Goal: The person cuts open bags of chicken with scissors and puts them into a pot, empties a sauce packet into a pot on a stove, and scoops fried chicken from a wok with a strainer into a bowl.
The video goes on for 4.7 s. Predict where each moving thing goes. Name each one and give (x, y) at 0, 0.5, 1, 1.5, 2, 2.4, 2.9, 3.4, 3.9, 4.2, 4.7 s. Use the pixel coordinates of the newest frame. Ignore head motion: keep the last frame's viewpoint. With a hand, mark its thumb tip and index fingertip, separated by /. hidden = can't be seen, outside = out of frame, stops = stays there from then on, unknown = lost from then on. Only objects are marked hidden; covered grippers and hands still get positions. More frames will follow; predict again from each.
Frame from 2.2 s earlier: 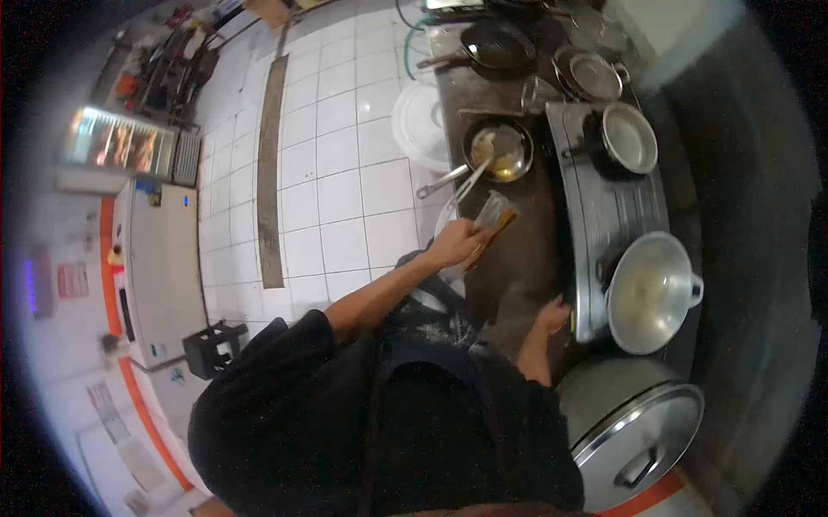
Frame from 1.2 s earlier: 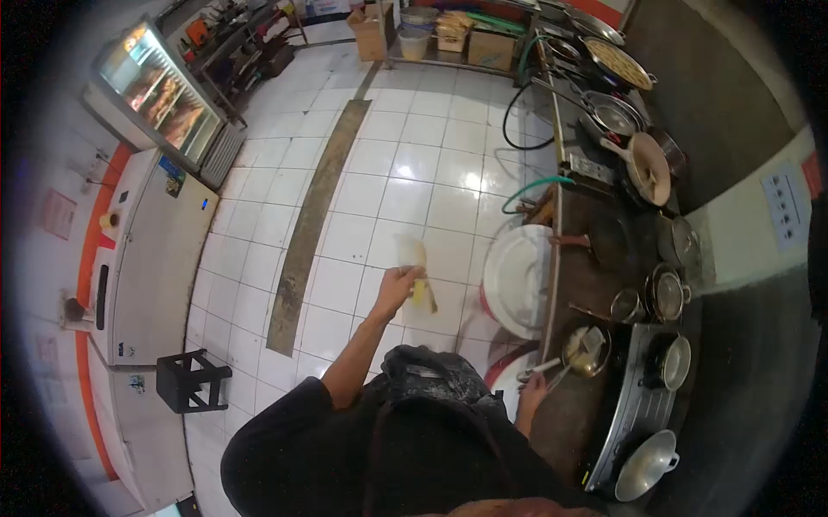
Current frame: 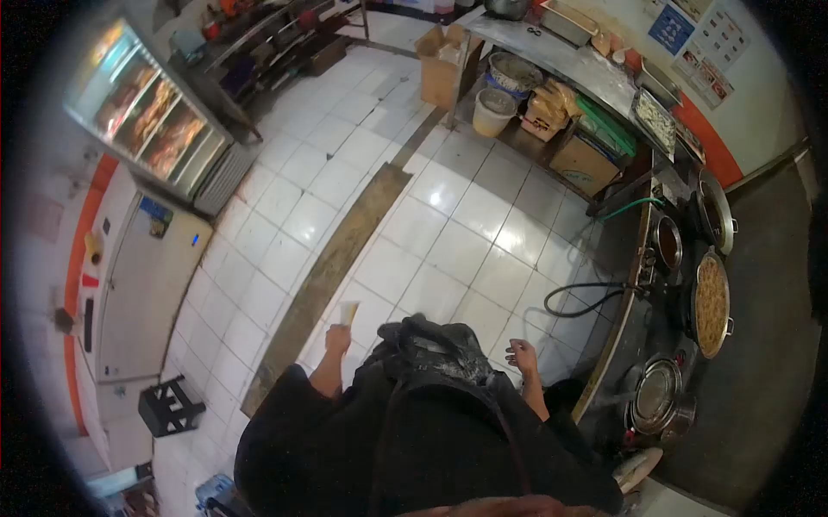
clear plastic packet of brown sauce: (347, 317) (454, 120) (472, 38) outside outside outside outside outside outside outside (482, 4)
black-handled scissors: hidden (536, 28) (536, 28) (534, 28) (533, 3) outside outside outside (504, 1) stops
left hand: (350, 328)/(344, 332) (447, 116)/(444, 123) (465, 26)/(464, 33) outside outside outside outside outside outside outside outside
right hand: (515, 339)/(512, 339) (576, 169)/(575, 172) (543, 31)/(547, 33) (529, 27)/(537, 29) (530, 4)/(530, 9) outside outside outside (503, 2)/(506, 5) (499, 7)/(502, 13) outside/(496, 8)

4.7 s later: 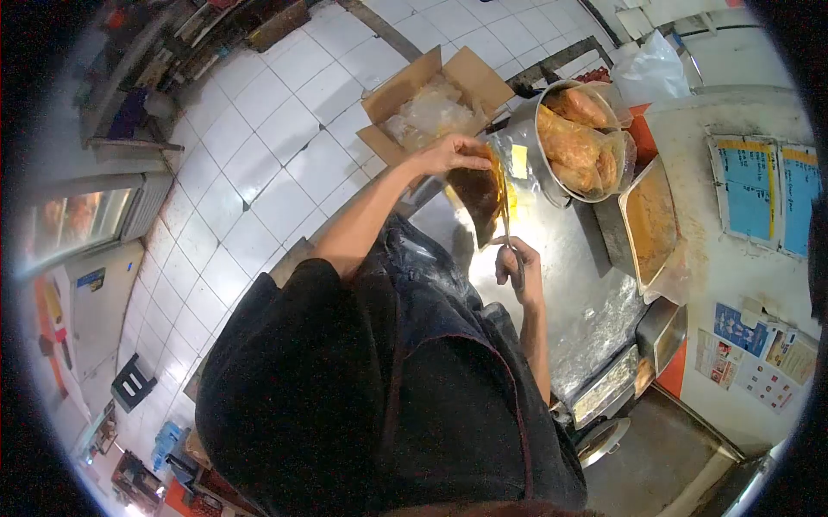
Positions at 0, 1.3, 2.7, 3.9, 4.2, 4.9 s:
clear plastic packet of brown sauce: (480, 194) (441, 87) (444, 74) (310, 199) (264, 344) (316, 500)
black-handled scissors: (507, 242) (466, 123) (468, 80) (509, 260) (509, 262) hidden
left hand: (488, 166)/(494, 157) (437, 58)/(441, 57) (448, 42)/(443, 41) (292, 203)/(291, 199) (246, 361)/(244, 352) (314, 506)/(313, 501)
right hand: (502, 250)/(493, 244) (457, 130)/(460, 133) (459, 86)/(462, 98) (504, 275)/(505, 265) (502, 271)/(504, 258) (308, 379)/(308, 373)

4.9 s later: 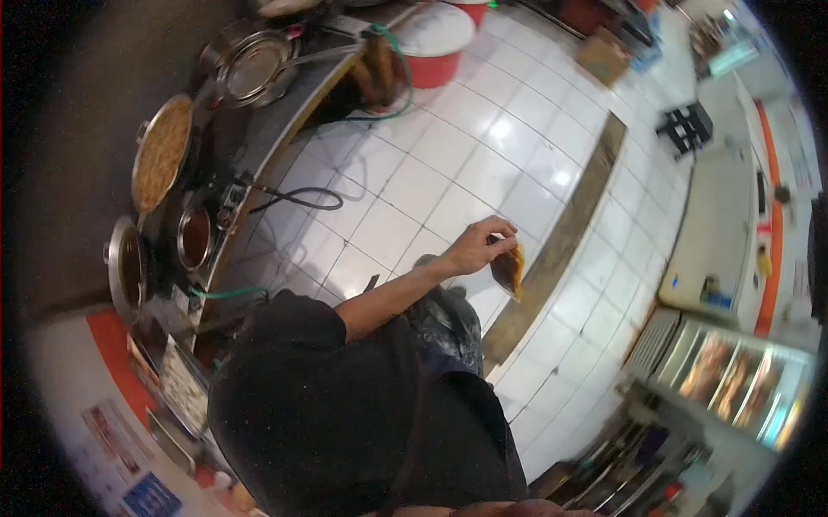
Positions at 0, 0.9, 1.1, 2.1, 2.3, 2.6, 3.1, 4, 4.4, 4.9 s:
clear plastic packet of brown sauce: (507, 266) outside outside outside outside outside outside outside stops
black-handled scissors: hidden (566, 39) (558, 22) outside outside stops
left hand: (514, 244)/(513, 245) outside outside outside outside outside outside outside stops
right hand: (493, 385)/(493, 384) (564, 34)/(566, 41) (556, 14)/(557, 21) outside outside outside outside outside stops

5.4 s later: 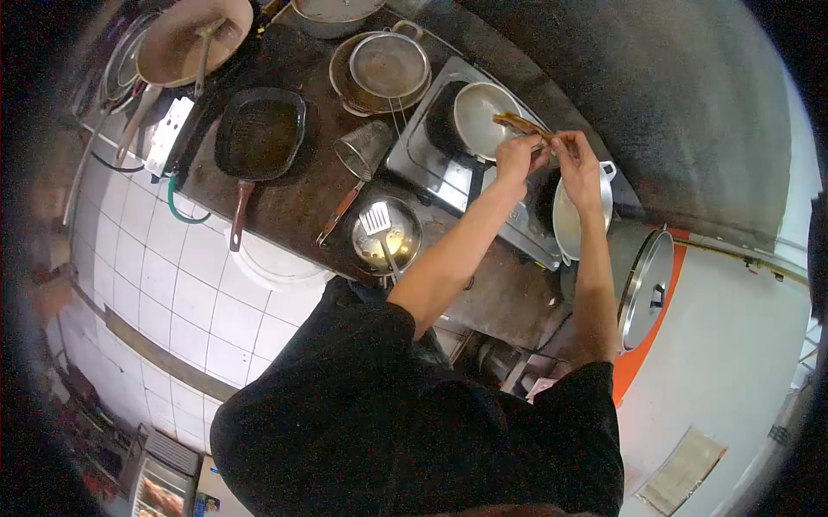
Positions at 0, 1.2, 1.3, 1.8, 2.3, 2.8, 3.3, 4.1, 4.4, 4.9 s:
clear plastic packet of brown sauce: (523, 127) (546, 114) (544, 114) (528, 109) (517, 111) stops
left hand: (538, 137)/(543, 138) (542, 101)/(539, 97) (544, 99)/(541, 95) (530, 91)/(527, 87) (517, 89)/(515, 85) (509, 98)/(507, 97) (512, 102)/(511, 100) (509, 104)/(511, 104) (511, 109)/(513, 107) (513, 96)/(516, 94)
right hand: (555, 143)/(559, 137) (577, 121)/(576, 113) (575, 118)/(575, 114) (556, 110)/(558, 109) (548, 108)/(550, 106) (548, 115)/(549, 114) (543, 122)/(542, 120) (545, 112)/(546, 108) (547, 117)/(552, 105) (548, 119)/(549, 119)

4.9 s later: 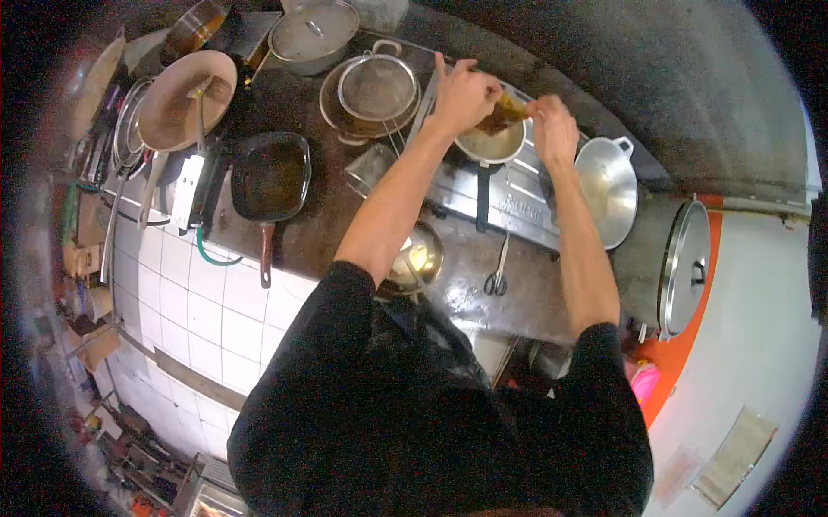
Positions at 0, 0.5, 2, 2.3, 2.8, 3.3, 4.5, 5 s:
clear plastic packet of brown sauce: (505, 112) (507, 108) (512, 103) (513, 106) (516, 94) (515, 107) (512, 116) (507, 118)
left hand: (494, 93)/(497, 90) (490, 92)/(497, 90) (507, 89)/(510, 83) (511, 96)/(515, 89) (497, 94)/(497, 86) (495, 98)/(507, 92) (490, 102)/(493, 98) (480, 106)/(488, 105)
right hand: (537, 108)/(539, 107) (541, 100)/(541, 99) (535, 103)/(538, 92) (526, 103)/(533, 97) (529, 96)/(531, 90) (522, 108)/(536, 88) (531, 104)/(530, 99) (528, 106)/(525, 102)

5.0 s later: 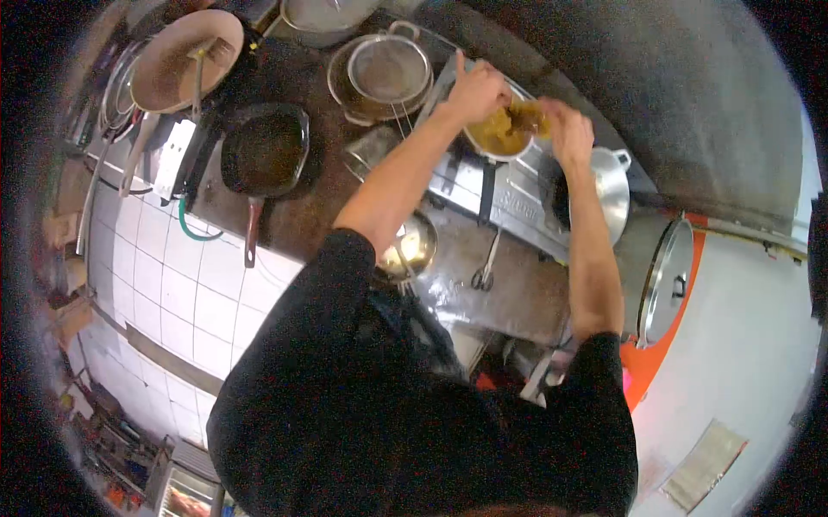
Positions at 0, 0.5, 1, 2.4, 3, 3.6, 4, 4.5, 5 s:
clear plastic packet of brown sauce: (525, 119) (531, 121) (532, 121) (551, 101) (528, 103) (540, 123) (547, 117) (540, 126) (541, 137)
left hand: (500, 103)/(508, 102) (507, 103)/(505, 99) (512, 95)/(514, 91) (526, 101)/(529, 89) (517, 105)/(516, 86) (536, 105)/(539, 99) (533, 114)/(524, 122) (543, 148)/(536, 142) (508, 116)/(508, 115)
right hand: (549, 110)/(545, 105) (548, 118)/(548, 113) (561, 114)/(558, 107) (565, 98)/(572, 93) (558, 107)/(557, 103) (557, 123)/(561, 121) (565, 135)/(566, 135) (564, 151)/(569, 140) (578, 145)/(573, 135)

